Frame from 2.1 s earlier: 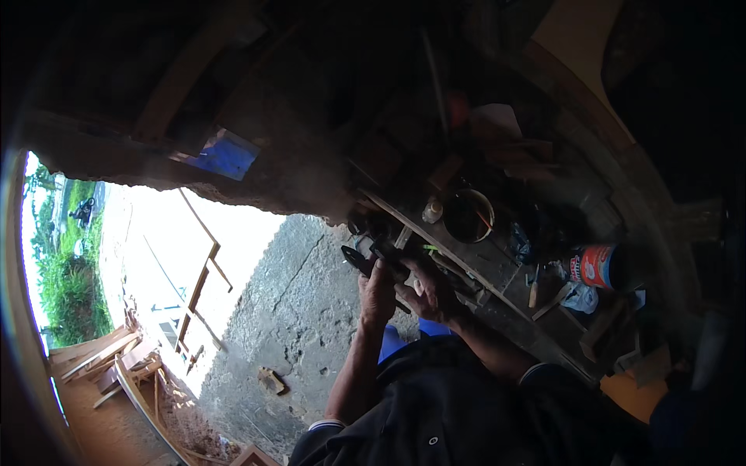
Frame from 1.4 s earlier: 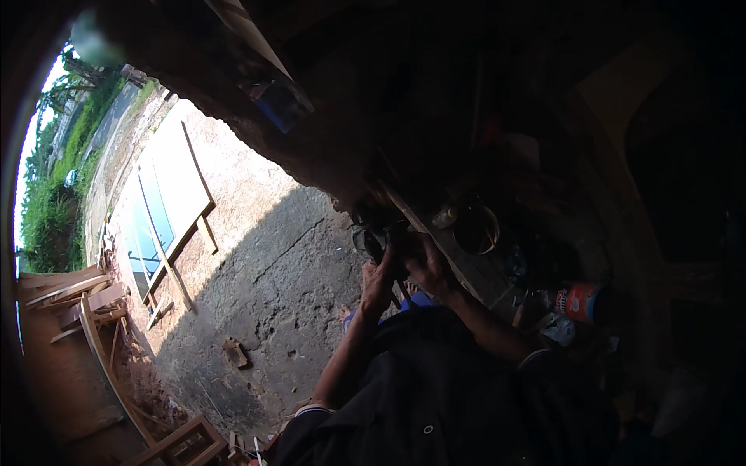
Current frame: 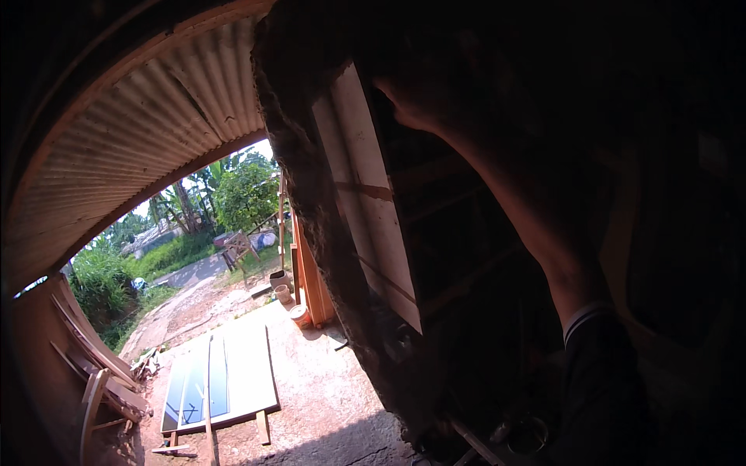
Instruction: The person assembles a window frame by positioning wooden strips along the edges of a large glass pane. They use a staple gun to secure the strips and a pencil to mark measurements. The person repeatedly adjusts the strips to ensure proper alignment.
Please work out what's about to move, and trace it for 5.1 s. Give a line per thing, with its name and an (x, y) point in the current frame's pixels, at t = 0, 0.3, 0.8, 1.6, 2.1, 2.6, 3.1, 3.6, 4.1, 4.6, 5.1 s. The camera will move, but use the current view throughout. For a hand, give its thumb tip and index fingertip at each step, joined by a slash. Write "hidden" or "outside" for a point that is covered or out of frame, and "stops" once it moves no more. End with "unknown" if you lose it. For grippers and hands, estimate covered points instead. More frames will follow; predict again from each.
red-handled pliers: hidden hidden (296, 463) outside outside outside outside (102, 463) (93, 454) (89, 436) (87, 428)
small black box: hidden hidden (299, 429) outside outside outside outside (110, 460) (99, 454) (92, 439) (91, 430)
small black box lid: hidden hidden hidden outside outside outside outside (123, 459) (108, 453) hidden hidden
left hand: outside outside outside/(300, 441) outside outside outside outside (105, 459)/(106, 459) (96, 452)/(97, 454) (91, 436)/(92, 437) (89, 426)/(90, 428)
right hand: (402, 94)/(383, 83) (387, 59)/(385, 40) (335, 436)/(314, 427) outside outside outside outside (113, 454)/(115, 458) (97, 450)/(101, 453) (93, 437)/(98, 440) (90, 427)/(94, 429)

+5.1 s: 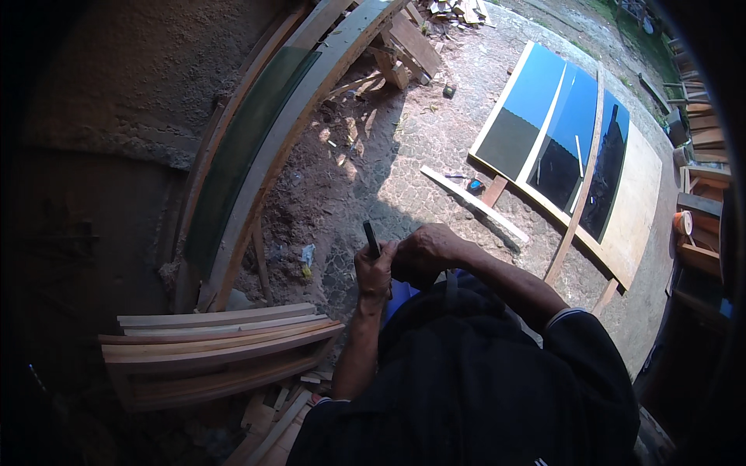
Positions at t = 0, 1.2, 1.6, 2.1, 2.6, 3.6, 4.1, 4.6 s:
red-handled pliers: (372, 241) (346, 156) (347, 138) (369, 126) (410, 101) (477, 126) (498, 188) (453, 223)
small black box: (402, 273) (353, 170) (350, 147) (340, 126) (401, 109) (462, 148) (483, 164) (440, 201)
small black box lid: hidden hidden hidden hidden (440, 304) (442, 251) stops
left hand: (390, 241)/(393, 248) (352, 157)/(356, 158) (359, 141)/(361, 144) (361, 127)/(359, 128) (411, 106)/(405, 109) (468, 117)/(469, 120) (484, 172)/(490, 184) (452, 203)/(451, 208)
right hand: (402, 263)/(409, 257) (363, 156)/(368, 156) (370, 142)/(375, 144) (417, 161)/(417, 159) (472, 256)/(474, 261) (483, 117)/(472, 126) (501, 179)/(496, 182) (456, 211)/(450, 215)

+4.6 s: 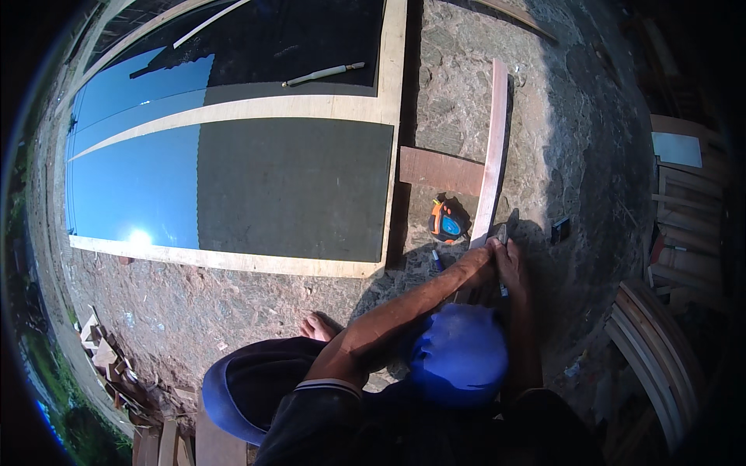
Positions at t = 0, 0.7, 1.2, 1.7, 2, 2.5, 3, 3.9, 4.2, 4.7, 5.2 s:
red-handled pliers: (509, 231) (496, 237) (492, 248) (487, 262) (487, 262) (487, 262) (487, 262) (488, 249) (497, 245) (423, 283) (395, 286)
grey tinted glass pane: (251, 186) (249, 184) (251, 194) (249, 217) (253, 223) (249, 222) (249, 219) (251, 215) (241, 217) stops
small folded card scrap: hidden hidden hidden (386, 278) (369, 281) (369, 285) (368, 283) (361, 284) (365, 280) stops
left hand: (503, 265)/(505, 257) (356, 136)/(347, 110) (362, 148)/(354, 132) (315, 216)/(288, 198) (324, 297)/(328, 301) (360, 286)/(361, 286) (358, 283)/(361, 286) (354, 280)/(353, 279) stops
right hand: (494, 241)/(494, 242) (496, 239)/(502, 236) (458, 247)/(450, 229) (391, 283)/(387, 275) (374, 286)/(380, 280) (374, 282)/(377, 279) (371, 281)/(370, 279) (475, 277)/(487, 262) (489, 270)/(496, 260) (428, 306)/(428, 297) (416, 295)/(406, 278)

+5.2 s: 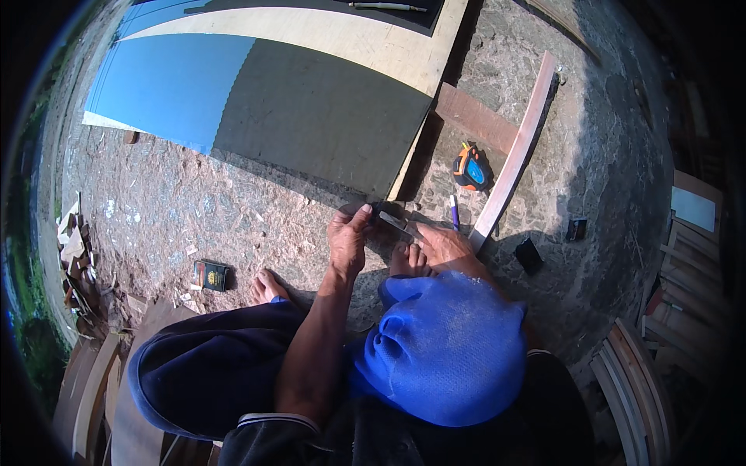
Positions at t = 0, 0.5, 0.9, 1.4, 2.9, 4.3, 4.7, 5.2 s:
left hand: (366, 207)/(364, 207) (366, 207)/(365, 207) (347, 197)/(353, 200) (343, 188)/(354, 190) stops

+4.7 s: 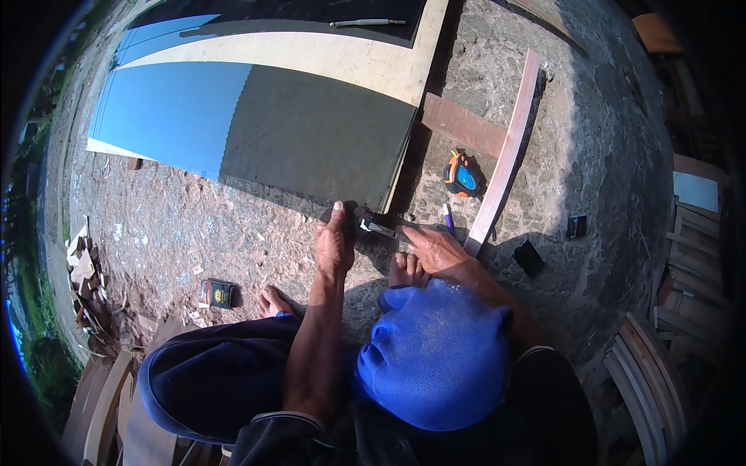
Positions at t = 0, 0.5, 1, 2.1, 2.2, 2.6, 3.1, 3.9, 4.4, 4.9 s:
red-handled pliers: (389, 231) (400, 233) (398, 220) (531, 170) (533, 170) (543, 167) (545, 184) stops
grey tinted glass pane: (262, 128) (259, 130) (250, 129) (242, 127) stops
thin glass offcut strip: hidden (400, 160) (402, 136) (453, 85) (463, 89) (507, 135) (499, 2) (593, 110) (607, 167) (618, 211)
small folded card scrap: (365, 225) (375, 227) (374, 216) (532, 148) (534, 148) hidden hidden hidden hidden hidden
left hand: (338, 203)/(350, 205) (334, 205)/(348, 208) (321, 198)/(338, 223) (390, 147)/(394, 148) (399, 154)/(402, 155) (448, 188)/(449, 190) (415, 69)/(419, 71) (282, 86)/(281, 69) (224, 160)/(218, 153) (271, 143)/(259, 138)
right hand: (414, 251)/(404, 227) (425, 252)/(414, 229) (425, 233)/(412, 216) (522, 190)/(539, 176) (523, 189)/(542, 175) (522, 183)/(536, 170) (428, 166)/(426, 157) (528, 140)/(523, 143) (562, 182)/(561, 183) (569, 224)/(566, 226)

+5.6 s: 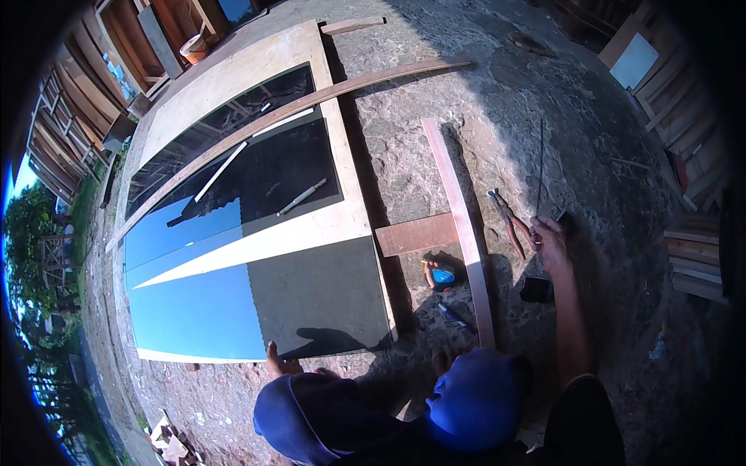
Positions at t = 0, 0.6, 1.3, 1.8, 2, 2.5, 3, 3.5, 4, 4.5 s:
grey tinted glass pane: (259, 309) (250, 311) (241, 312) stops
thin glass offcut strip: (541, 175) (337, 146) (323, 147) (295, 157) stops
pen-shaped glass cutter: (302, 197) (302, 197) (302, 197) (303, 203) (308, 201) (354, 128) (339, 122) (334, 118) stops
dark tinted glass pane: (239, 196) (239, 196) (239, 196) (239, 196) (239, 196) (239, 196) (239, 196) (243, 201) (239, 208) (237, 213)
left hand: (270, 344)/(274, 344) (255, 357)/(239, 361) (249, 380)/(242, 384) (253, 371)/(244, 374) unknown
right hand: (532, 220)/(532, 220) (363, 169)/(365, 170) (364, 172)/(372, 172) (328, 193)/(320, 194) (331, 192)/(328, 189) (361, 136)/(363, 125) (345, 132)/(346, 123) (319, 138)/(321, 125) (315, 138)/(317, 123) (316, 148)/(319, 135)

